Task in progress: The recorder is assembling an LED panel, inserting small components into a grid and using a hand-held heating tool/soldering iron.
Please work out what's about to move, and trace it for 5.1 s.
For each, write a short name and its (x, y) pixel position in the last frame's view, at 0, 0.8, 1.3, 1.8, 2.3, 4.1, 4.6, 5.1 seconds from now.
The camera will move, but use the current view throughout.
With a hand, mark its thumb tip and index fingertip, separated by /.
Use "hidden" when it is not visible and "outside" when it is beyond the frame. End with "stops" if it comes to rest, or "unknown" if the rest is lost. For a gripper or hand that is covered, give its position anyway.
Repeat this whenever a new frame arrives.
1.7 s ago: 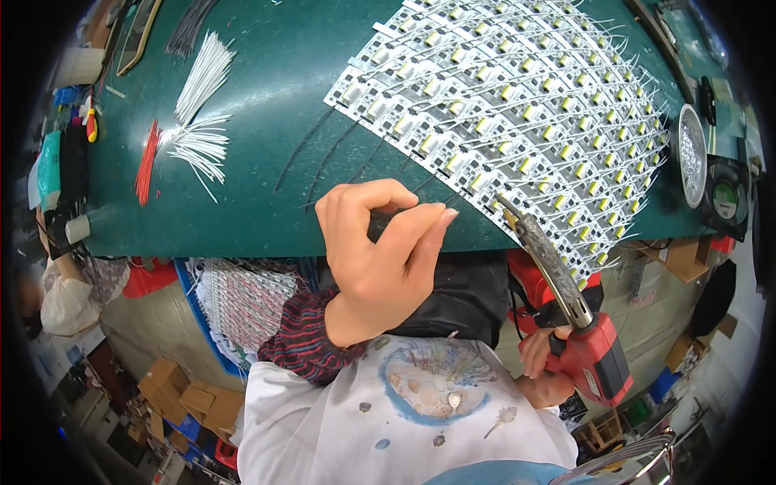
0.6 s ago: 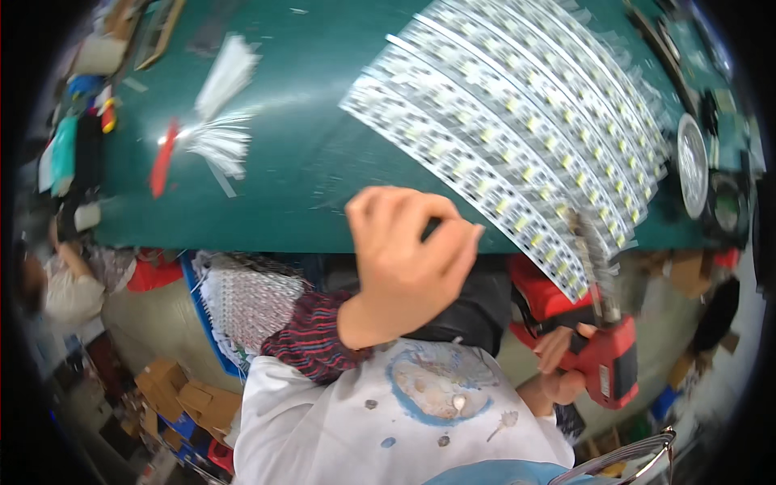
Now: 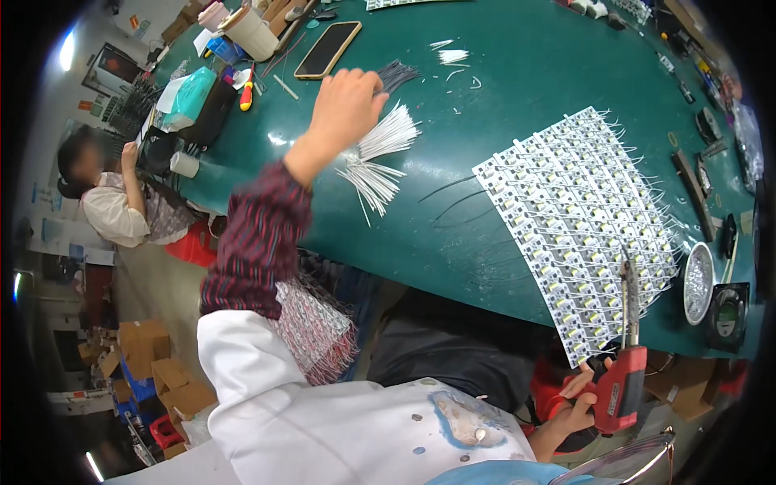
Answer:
red soldering gun: (628, 358) (607, 370) (604, 397) (581, 402) (582, 410) (570, 416) (579, 412) (589, 418)
small bunch of black wires: hidden (380, 74) (442, 155) (521, 291) (523, 288) hidden (534, 307) (520, 330)
left hand: (382, 97)/(376, 89) (377, 68)/(365, 65) (474, 193)/(474, 193) (522, 291)/(512, 297) (520, 290)/(511, 297) unknown
right hand: (593, 396)/(615, 358) (572, 409)/(591, 370) (569, 439)/(585, 386) (551, 465)/(551, 404) (541, 463)/(545, 412) (542, 453)/(541, 421) (549, 461)/(558, 403) (562, 465)/(567, 406)

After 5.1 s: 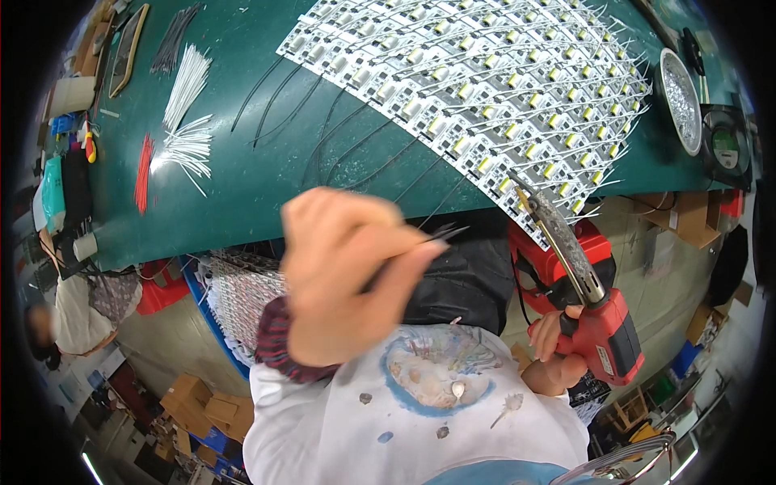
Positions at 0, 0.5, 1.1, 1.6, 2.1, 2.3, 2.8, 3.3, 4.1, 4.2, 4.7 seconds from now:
red soldering gun: (599, 309) (584, 317) (588, 317) (591, 328) (592, 330) (591, 328) (604, 337) (585, 339) (596, 342) (601, 346) (586, 343)
small bunch of black wires: (436, 235) (473, 200) (471, 199) (494, 221) (492, 220) (490, 219) (514, 239) (514, 230) (511, 232) (514, 236) (528, 246)
left hand: (416, 238)/(404, 242) (462, 206)/(457, 214) (462, 206)/(458, 214) (479, 232)/(478, 233) unknown
right hand: (581, 382)/(565, 296) (562, 372)/(559, 322) (570, 388)/(560, 309) (570, 386)/(564, 344) (575, 386)/(564, 336) (575, 376)/(562, 323) (583, 398)/(576, 325) (566, 390)/(557, 364) (577, 400)/(573, 330) (578, 405)/(573, 335) (576, 397)/(567, 350)

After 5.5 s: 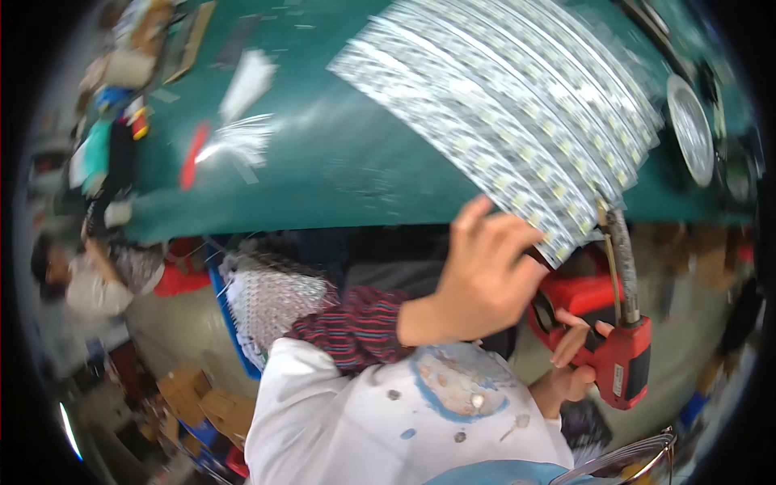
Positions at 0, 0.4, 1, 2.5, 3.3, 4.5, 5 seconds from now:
red soldering gun: (628, 330) (660, 260) (685, 261) (504, 157) (512, 155) (512, 151) (557, 195)
small bunch of white wires: hidden hidden (262, 70) (350, 93) (350, 92) (347, 94) (366, 105)
left hand: (539, 275)/(534, 272) (355, 145)/(340, 128) (257, 72)/(255, 67) (349, 99)/(335, 106) (349, 99)/(336, 105) (348, 99)/(336, 106) (362, 112)/(352, 116)
right hand: (593, 387)/(605, 321) (634, 320)/(623, 266) (657, 315)/(654, 267) (477, 249)/(487, 206) (485, 247)/(493, 185) (484, 245)/(493, 182) (530, 297)/(524, 214)

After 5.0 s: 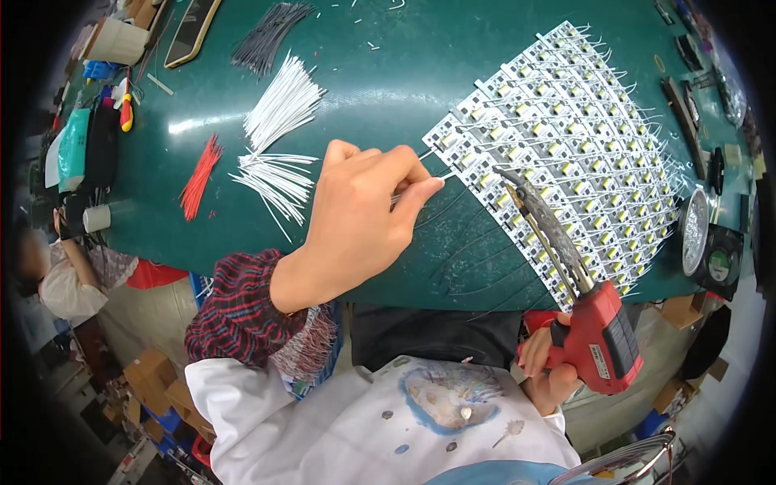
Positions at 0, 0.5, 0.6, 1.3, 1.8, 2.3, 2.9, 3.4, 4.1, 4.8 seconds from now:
red soldering gun: (592, 299) (567, 288) (566, 290) (576, 295) (586, 319) (574, 312) (577, 321) (584, 320) (591, 330) (571, 327)
small bunch of white wires: (436, 179) (439, 178) (440, 178) (437, 178) (421, 213) (448, 213) (450, 213) (428, 208) (481, 224) (466, 227)
left hand: (431, 186)/(419, 189) (433, 181)/(420, 192) (432, 181)/(419, 192) (434, 182)/(418, 188) (408, 224)/(400, 228) (448, 205)/(444, 212) (449, 204)/(446, 212) (408, 211)/(410, 201) (457, 229)/(465, 225) (454, 230)/(459, 231)
right hand: (564, 382)/(557, 302) (543, 372)/(538, 305) (548, 372)/(539, 312) (547, 380)/(544, 300) (550, 396)/(551, 321) (539, 386)/(534, 338) (539, 391)/(533, 338) (548, 395)/(550, 320) (558, 399)/(561, 326) (544, 375)/(530, 370)

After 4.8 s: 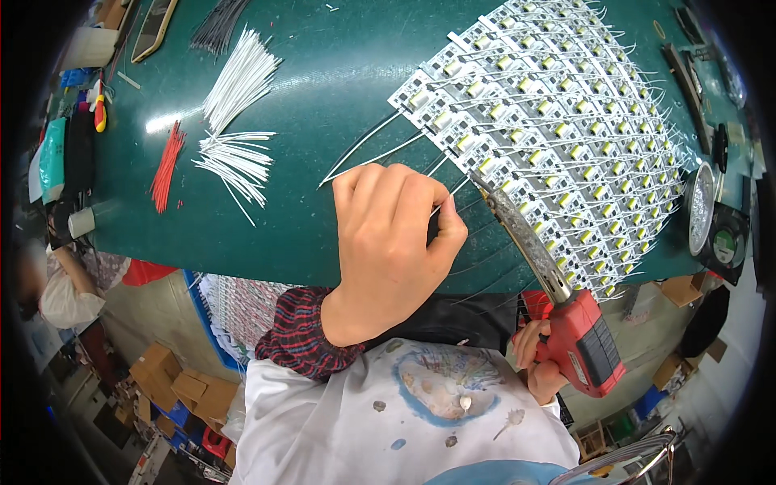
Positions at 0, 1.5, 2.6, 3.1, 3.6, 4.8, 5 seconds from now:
red soldering gun: (570, 309) (588, 316) (576, 320) (579, 325) (594, 340) (578, 338) (572, 335)
small bunch of white wires: hidden (249, 148) (460, 220) (460, 220) (391, 244) (479, 237) (480, 237)
left hand: (434, 202)/(437, 204) (241, 167)/(244, 158) (453, 223)/(450, 231) (450, 219)/(452, 226) (380, 251)/(376, 255) (468, 236)/(470, 239) (469, 235)/(472, 239)
right hand: (540, 362)/(525, 354) (553, 385)/(557, 310) (549, 396)/(542, 325) (543, 398)/(543, 325) (558, 411)/(561, 331) (546, 395)/(527, 379) (544, 374)/(529, 354)

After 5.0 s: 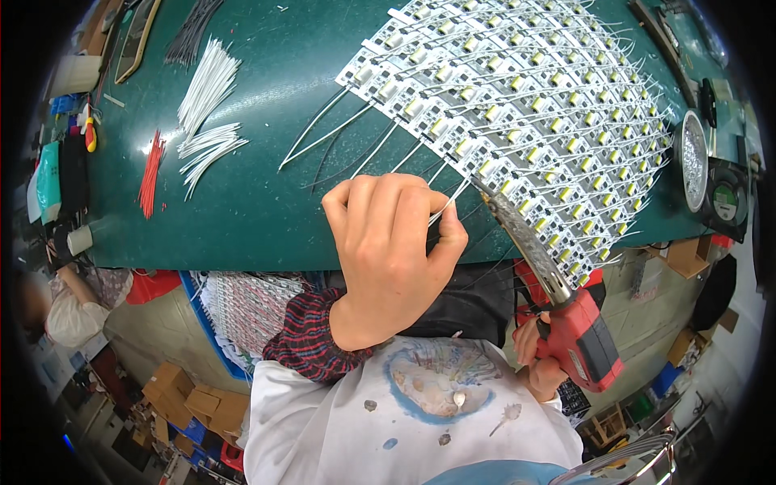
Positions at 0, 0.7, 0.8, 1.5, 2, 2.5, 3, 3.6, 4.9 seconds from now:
red soldering gun: (570, 309) (591, 325) (659, 340) (639, 332) (582, 328) (577, 325) (581, 325) (589, 331) (590, 334)
small bunch of white wires: (446, 206) (443, 199) (433, 205) (459, 222) (468, 220) (464, 227) (465, 225) (444, 236) (484, 236)
left hand: (436, 206)/(435, 207) (427, 207)/(429, 206) (415, 209)/(419, 205) (458, 223)/(451, 230) (467, 220)/(460, 232) (460, 230)/(453, 241) (460, 226)/(454, 240) (431, 248)/(426, 249) (479, 229)/(480, 234)
right hand: (543, 354)/(527, 334) (569, 376)/(559, 332) (613, 391)/(635, 319) (604, 391)/(613, 320) (561, 394)/(551, 340) (546, 367)/(539, 365) (559, 398)/(555, 322) (558, 402)/(556, 329) (562, 408)/(561, 332)

